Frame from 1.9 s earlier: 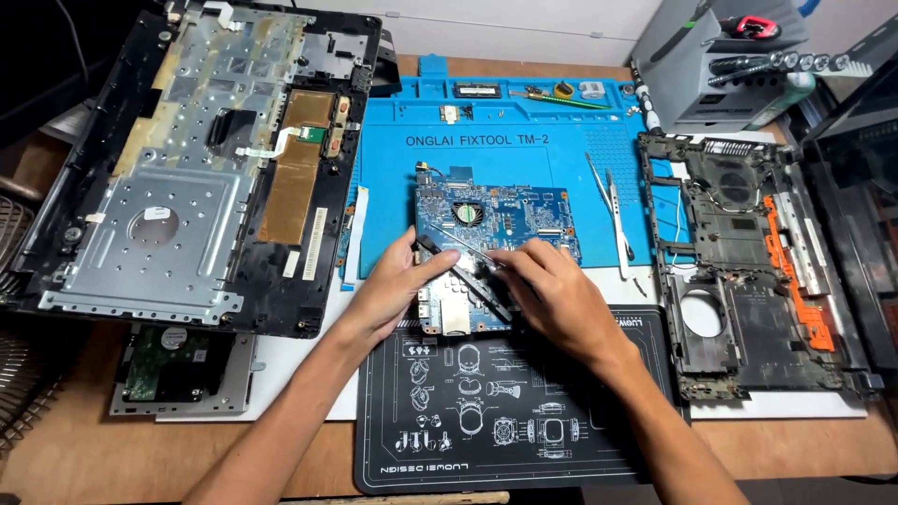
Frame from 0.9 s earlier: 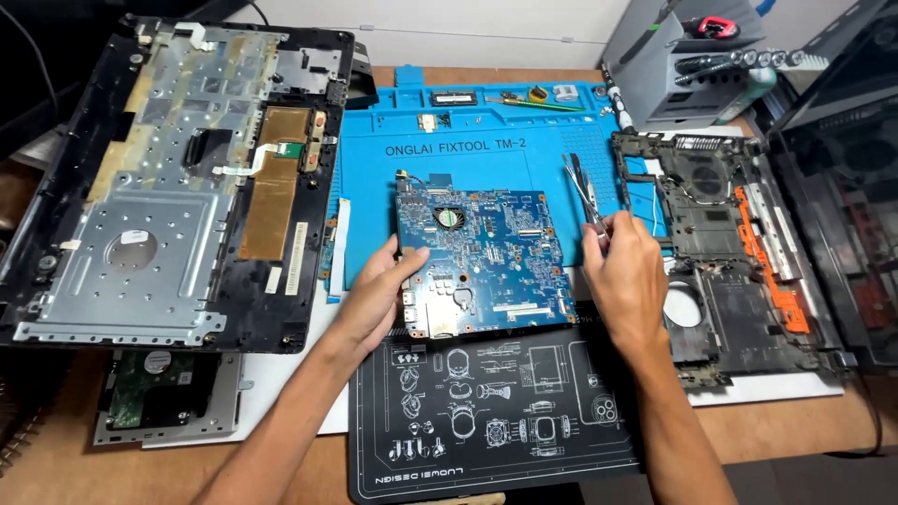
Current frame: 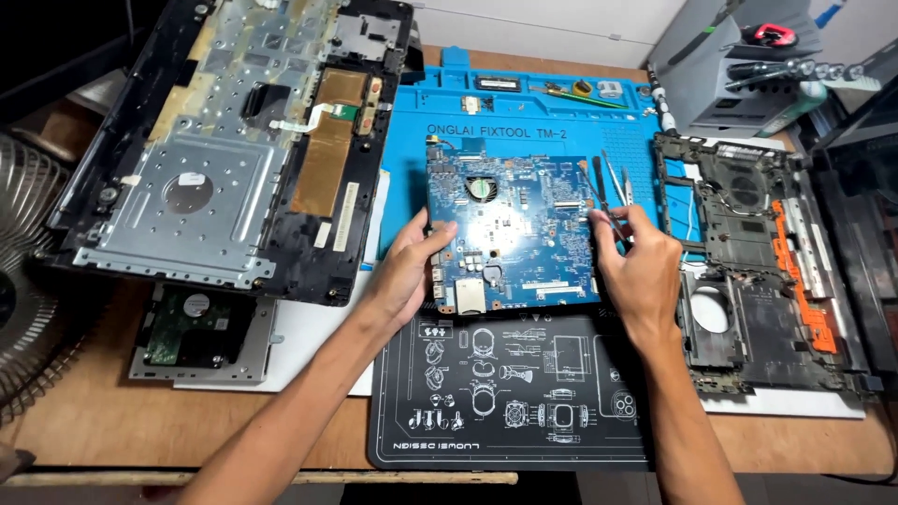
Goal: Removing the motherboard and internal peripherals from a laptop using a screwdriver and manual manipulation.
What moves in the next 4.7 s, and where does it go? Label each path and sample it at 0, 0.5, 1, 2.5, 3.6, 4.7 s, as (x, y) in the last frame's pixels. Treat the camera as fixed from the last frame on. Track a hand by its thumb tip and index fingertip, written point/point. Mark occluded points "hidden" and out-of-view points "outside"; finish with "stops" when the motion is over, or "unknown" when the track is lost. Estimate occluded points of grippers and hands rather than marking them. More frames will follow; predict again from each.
blue laptop motherboard: (512, 231) (508, 228) (602, 236) (747, 260) (767, 253) (767, 253)
laptop top case with metal keyboard plate: (239, 140) (239, 140) (239, 140) (239, 140) (253, 141) (359, 158)
screwdriver with dark blue handle: (612, 224) (597, 216) (726, 234) (823, 275) (447, 194) (522, 198)
left hand: (440, 227)/(434, 206) (444, 220)/(427, 210) (552, 226)/(538, 189) (751, 238)/(724, 242) (372, 291)/(371, 245) (344, 281)/(347, 257)
right hand: (594, 216)/(602, 221) (586, 222)/(591, 227) (707, 238)/(719, 230) (803, 271)/(829, 269) (378, 178)/(388, 168) (475, 203)/(478, 172)

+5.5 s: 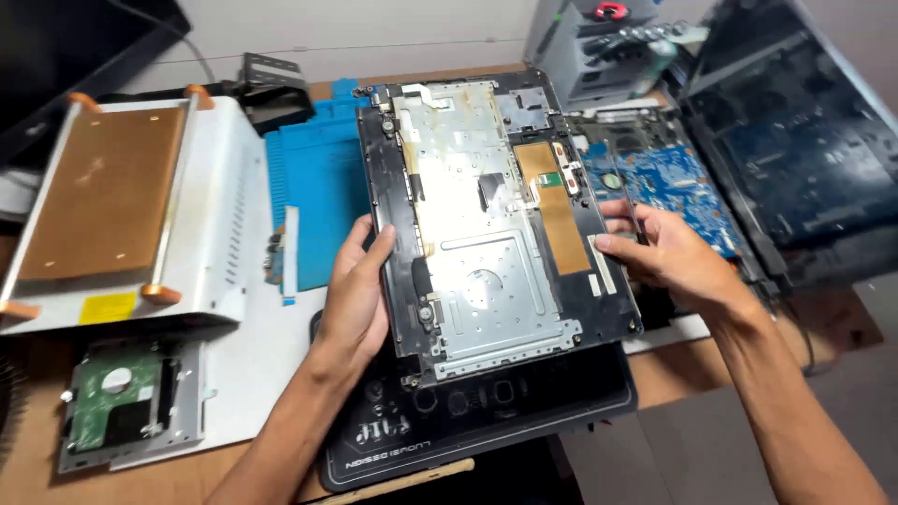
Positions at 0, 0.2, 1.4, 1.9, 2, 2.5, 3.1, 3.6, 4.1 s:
laptop top case with metal keyboard plate: (491, 224) (570, 216) (650, 211) stops
screwdriver with dark blue handle: (634, 224) (701, 219) (695, 208) (569, 187) (503, 196) (203, 353) (144, 379) (181, 395) (432, 218)
hard drive with green circuit board: (121, 401) (121, 401) (121, 401) (121, 401) (121, 401) (121, 401) (124, 386) (137, 405) (327, 234)
perforated metal hard drive caddy: (132, 407) (132, 407) (132, 407) (132, 407) (132, 407) (132, 407) (132, 407) (200, 411) (404, 220)
left hand: (374, 239)/(375, 224) (493, 210)/(493, 194) (583, 200)/(558, 196) (553, 195)/(537, 181) (518, 207)/(514, 190) (191, 373)/(193, 363) (160, 397)/(94, 379) (181, 419)/(105, 405) (352, 261)/(312, 221)
right hand: (593, 244)/(592, 216) (673, 241)/(673, 218) (681, 223)/(705, 200) (592, 200)/(586, 181) (532, 208)/(525, 193) (267, 339)/(274, 327) (197, 360)/(192, 350) (230, 379)/(238, 367) (450, 217)/(455, 220)

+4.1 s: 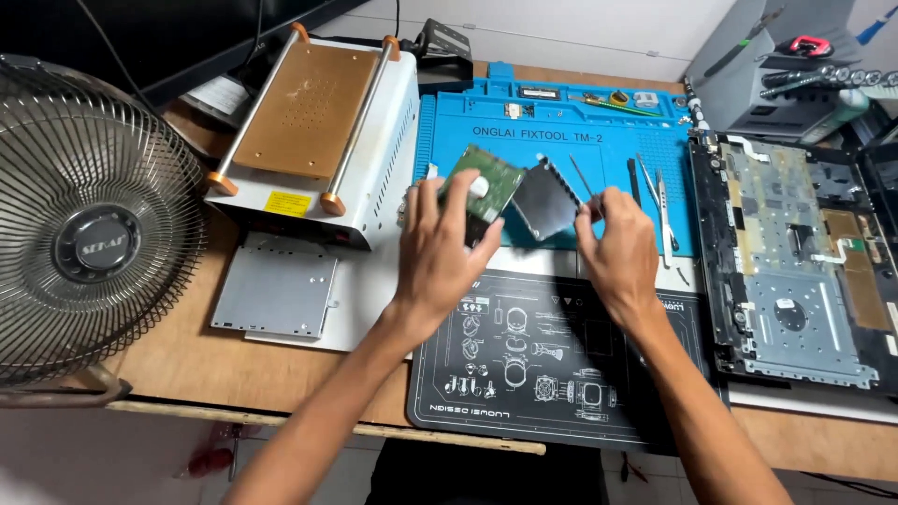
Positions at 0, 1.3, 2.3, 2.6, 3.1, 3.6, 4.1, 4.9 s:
screwdriver with dark blue handle: (593, 201) (582, 147) stops
hard drive with green circuit board: (480, 192) (489, 144) (476, 165) (475, 171) (489, 163) (499, 161) (508, 163) (514, 165)
perforated metal hard drive caddy: (546, 201) (522, 163) (538, 159) (539, 173) (568, 151) (571, 138) (528, 149) (522, 152)
left hand: (493, 222)/(474, 176) (495, 137)/(482, 127) (444, 136)/(479, 136) (446, 149)/(481, 134) (467, 143)/(488, 134) (492, 146)/(488, 127) (507, 155)/(502, 118) (513, 161)/(508, 123)
right hand: (586, 210)/(590, 215) (588, 199)/(576, 181) (563, 177)/(570, 136) (549, 204)/(548, 188) (606, 161)/(569, 154) (581, 164)/(582, 135) (522, 198)/(538, 153) (519, 199)/(534, 159)

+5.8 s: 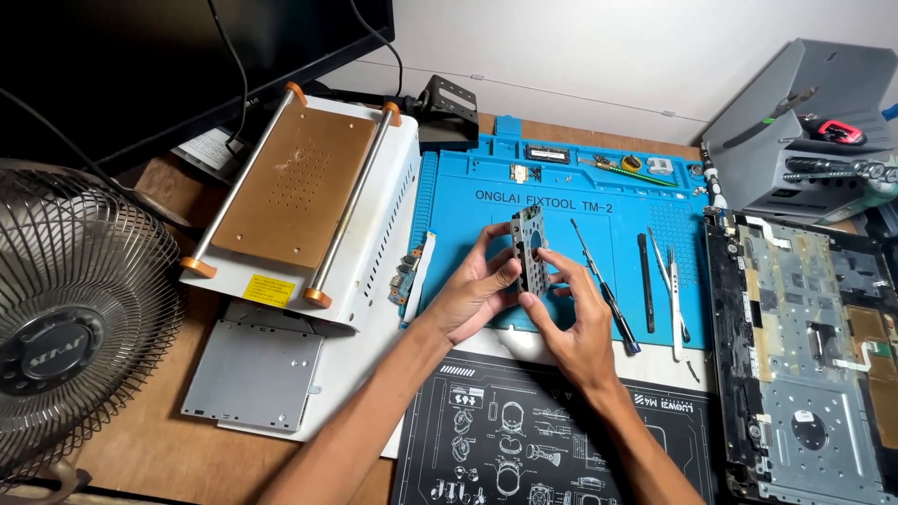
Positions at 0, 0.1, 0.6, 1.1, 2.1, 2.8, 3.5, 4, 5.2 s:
screwdriver with dark blue handle: (605, 286) (605, 286) (605, 286) (605, 286) (602, 285) (594, 254) (586, 241) (587, 232) (598, 255)
hard drive with green circuit board: (522, 252) (524, 252) (538, 260) (522, 255) (495, 239) stops
perforated metal hard drive caddy: (530, 251) (531, 251) (540, 261) (522, 255) (495, 239) stops
left hand: (521, 260)/(518, 226) (520, 262)/(518, 226) (518, 263)/(513, 238) (526, 270)/(511, 224) (500, 245)/(482, 214) (487, 249)/(474, 220) (501, 249)/(482, 211) (498, 242)/(513, 223) (504, 238)/(511, 238)
right hand: (525, 295)/(543, 252) (524, 296)/(544, 252) (509, 304)/(551, 258) (501, 312)/(530, 260) (606, 299)/(613, 291) (598, 268)/(597, 247) (599, 264)/(590, 246) (601, 258)/(594, 235) (661, 256)/(628, 252)

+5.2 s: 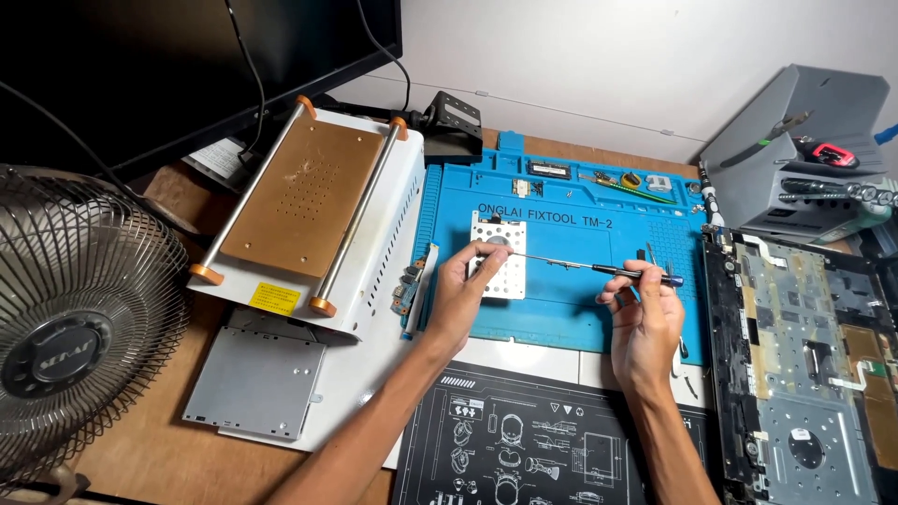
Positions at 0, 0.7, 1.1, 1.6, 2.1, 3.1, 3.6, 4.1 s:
screwdriver with dark blue handle: (598, 268) (598, 270) (609, 275) (611, 270) (624, 278) (600, 322) stops
left hand: (506, 249)/(513, 250) (512, 258)/(505, 265) (524, 266)/(516, 272) (528, 270)/(523, 274) (510, 262)/(495, 210) (507, 268)/(496, 214) stops
right hand: (659, 269)/(627, 265) (663, 270)/(628, 268) (669, 268)/(637, 267) (653, 267)/(657, 262) (672, 273)/(721, 272) (620, 344)/(672, 372) (616, 350)/(665, 384) (616, 346)/(665, 375)

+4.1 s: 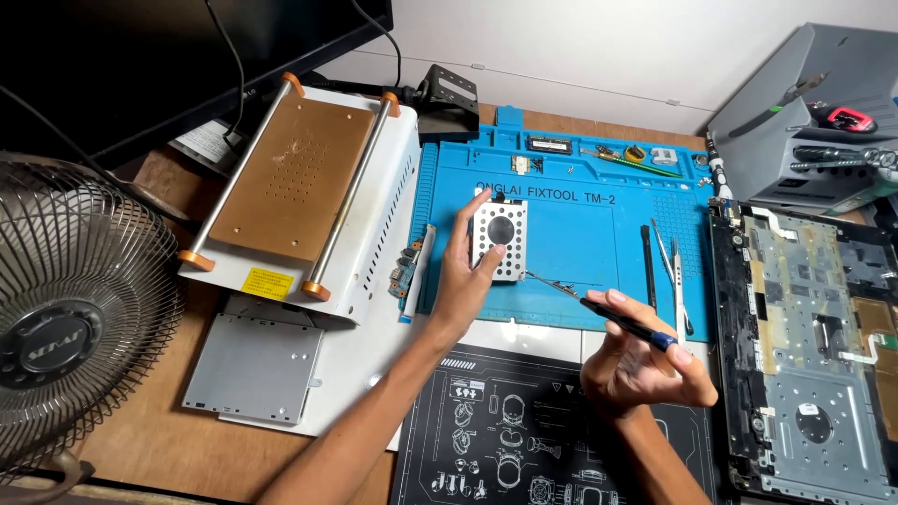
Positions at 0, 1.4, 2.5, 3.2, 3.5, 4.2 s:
screwdriver with dark blue handle: (592, 304) (587, 296) (585, 301) (591, 294) (597, 246) (599, 226)
right hand: (615, 326)/(666, 355) (616, 312)/(668, 327) (605, 311)/(671, 330) (616, 306)/(646, 304) (611, 263)/(629, 268) (603, 253)/(601, 224)

